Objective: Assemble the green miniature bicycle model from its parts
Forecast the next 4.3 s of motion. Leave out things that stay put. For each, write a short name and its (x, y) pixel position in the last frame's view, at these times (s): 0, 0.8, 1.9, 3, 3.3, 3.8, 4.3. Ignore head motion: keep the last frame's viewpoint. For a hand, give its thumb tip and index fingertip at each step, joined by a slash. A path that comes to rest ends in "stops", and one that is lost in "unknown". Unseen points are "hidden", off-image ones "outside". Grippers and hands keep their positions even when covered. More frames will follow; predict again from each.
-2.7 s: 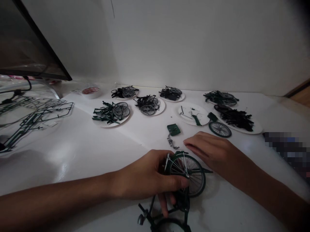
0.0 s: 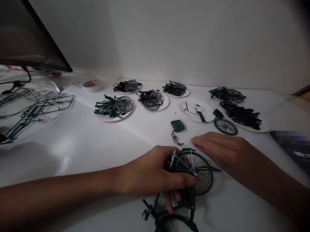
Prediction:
green miniature bicycle frame with rear wheel: (180, 192) (179, 194) (170, 195) (170, 195) (170, 195) (170, 195) (169, 192)
tiny metal screw: hidden hidden (199, 159) hidden hidden (186, 157) (186, 155)
left hand: (210, 184)/(191, 175) (210, 189)/(191, 175) (193, 167)/(188, 154) (181, 159)/(184, 165) (178, 158)/(181, 162) (180, 160)/(181, 158) (175, 149)/(170, 149)
right hand: (204, 151)/(192, 150) (203, 146)/(198, 150) (199, 157)/(205, 151) (189, 155)/(199, 157) (186, 156)/(197, 156) (184, 155)/(193, 154) (194, 158)/(192, 160)

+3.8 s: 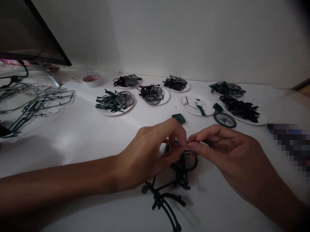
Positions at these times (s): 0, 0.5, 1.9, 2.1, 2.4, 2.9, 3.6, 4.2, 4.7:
tiny metal screw: (187, 146) (187, 144) (183, 153) (183, 153) (182, 153) (183, 153) (183, 153) hidden hidden
left hand: (182, 149)/(183, 146) (177, 139)/(172, 139) (178, 160)/(174, 142) (177, 156)/(174, 142) (176, 156)/(174, 143) (177, 156)/(175, 143) (176, 157)/(176, 144) (178, 162)/(177, 146) (172, 163)/(182, 148)
right hand: (186, 144)/(195, 143) (195, 147)/(193, 148) (202, 163)/(185, 157) (202, 163)/(185, 157) (198, 155)/(183, 156) (198, 169)/(184, 154) (196, 155)/(184, 151) (202, 135)/(196, 132) (193, 146)/(189, 143)

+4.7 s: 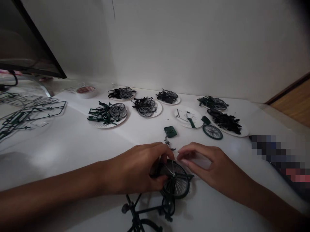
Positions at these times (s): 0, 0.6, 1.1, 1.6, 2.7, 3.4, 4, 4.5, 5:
green miniature bicycle frame with rear wheel: (161, 201) (149, 202) (146, 201) stops
tiny metal screw: hidden hidden (178, 155) hidden hidden hidden hidden hidden (170, 171)
left hand: (163, 179)/(172, 162) (151, 178)/(163, 166) (173, 170)/(170, 154) (179, 170)/(180, 170) (176, 170)/(178, 169) (169, 169)/(178, 170) (158, 170)/(175, 178) (168, 172)/(177, 183) (159, 150)/(160, 148)
right hand: (183, 159)/(180, 157) (186, 167)/(173, 168) (183, 157)/(182, 157) (181, 162)/(192, 162) (178, 164)/(184, 161) (178, 166)/(186, 168) (175, 165)/(184, 165) (174, 168)/(196, 171) (177, 172)/(193, 181)

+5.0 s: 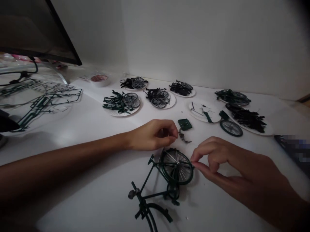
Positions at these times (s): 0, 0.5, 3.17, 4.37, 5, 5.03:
small black screwdriver: hidden hidden (219, 145) (219, 145) (228, 146) (228, 145)
tiny metal screw: (191, 162) (176, 162) stops
left hand: (177, 140)/(178, 139) (166, 170)/(176, 154) (171, 170)/(176, 153) stops
right hand: (198, 164)/(219, 174) (185, 159)/(200, 171) (198, 177)/(190, 166) (198, 165)/(193, 164) (235, 149)/(234, 150) (234, 150)/(233, 149)

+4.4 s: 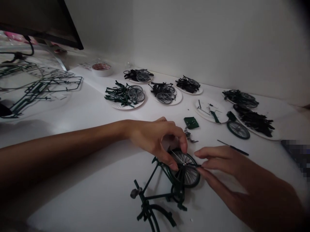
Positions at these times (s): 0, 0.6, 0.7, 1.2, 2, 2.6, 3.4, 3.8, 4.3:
small black screwdriver: (233, 148) (235, 149) (235, 148) (228, 149) (206, 152) (203, 151) (204, 158) (207, 161) (210, 162)
right hand: (207, 168)/(201, 166) (242, 153)/(241, 153) (240, 153)/(240, 153) unknown

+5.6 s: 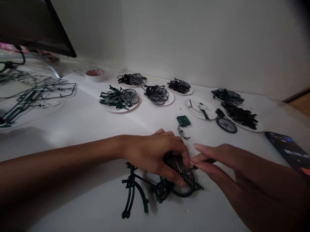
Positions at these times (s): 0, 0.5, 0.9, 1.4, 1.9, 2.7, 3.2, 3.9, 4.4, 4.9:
green miniature bicycle frame with rear wheel: (162, 184) (163, 184) (162, 183) (162, 184) (162, 184) (163, 185) (162, 185) (196, 185) (176, 155) (187, 168)
small black screwdriver: (203, 164) (203, 164) (202, 166) (201, 168) (202, 165) (204, 166) (199, 171) (235, 135) (221, 137) (220, 137)
left hand: (187, 188)/(187, 168) (189, 189)/(187, 168) (188, 188)/(187, 167) (187, 187)/(187, 169) (186, 187)/(187, 169) (187, 187)/(188, 168) (184, 184)/(185, 169) (188, 186)/(194, 182) (187, 132)/(190, 121) (188, 138)/(184, 137)

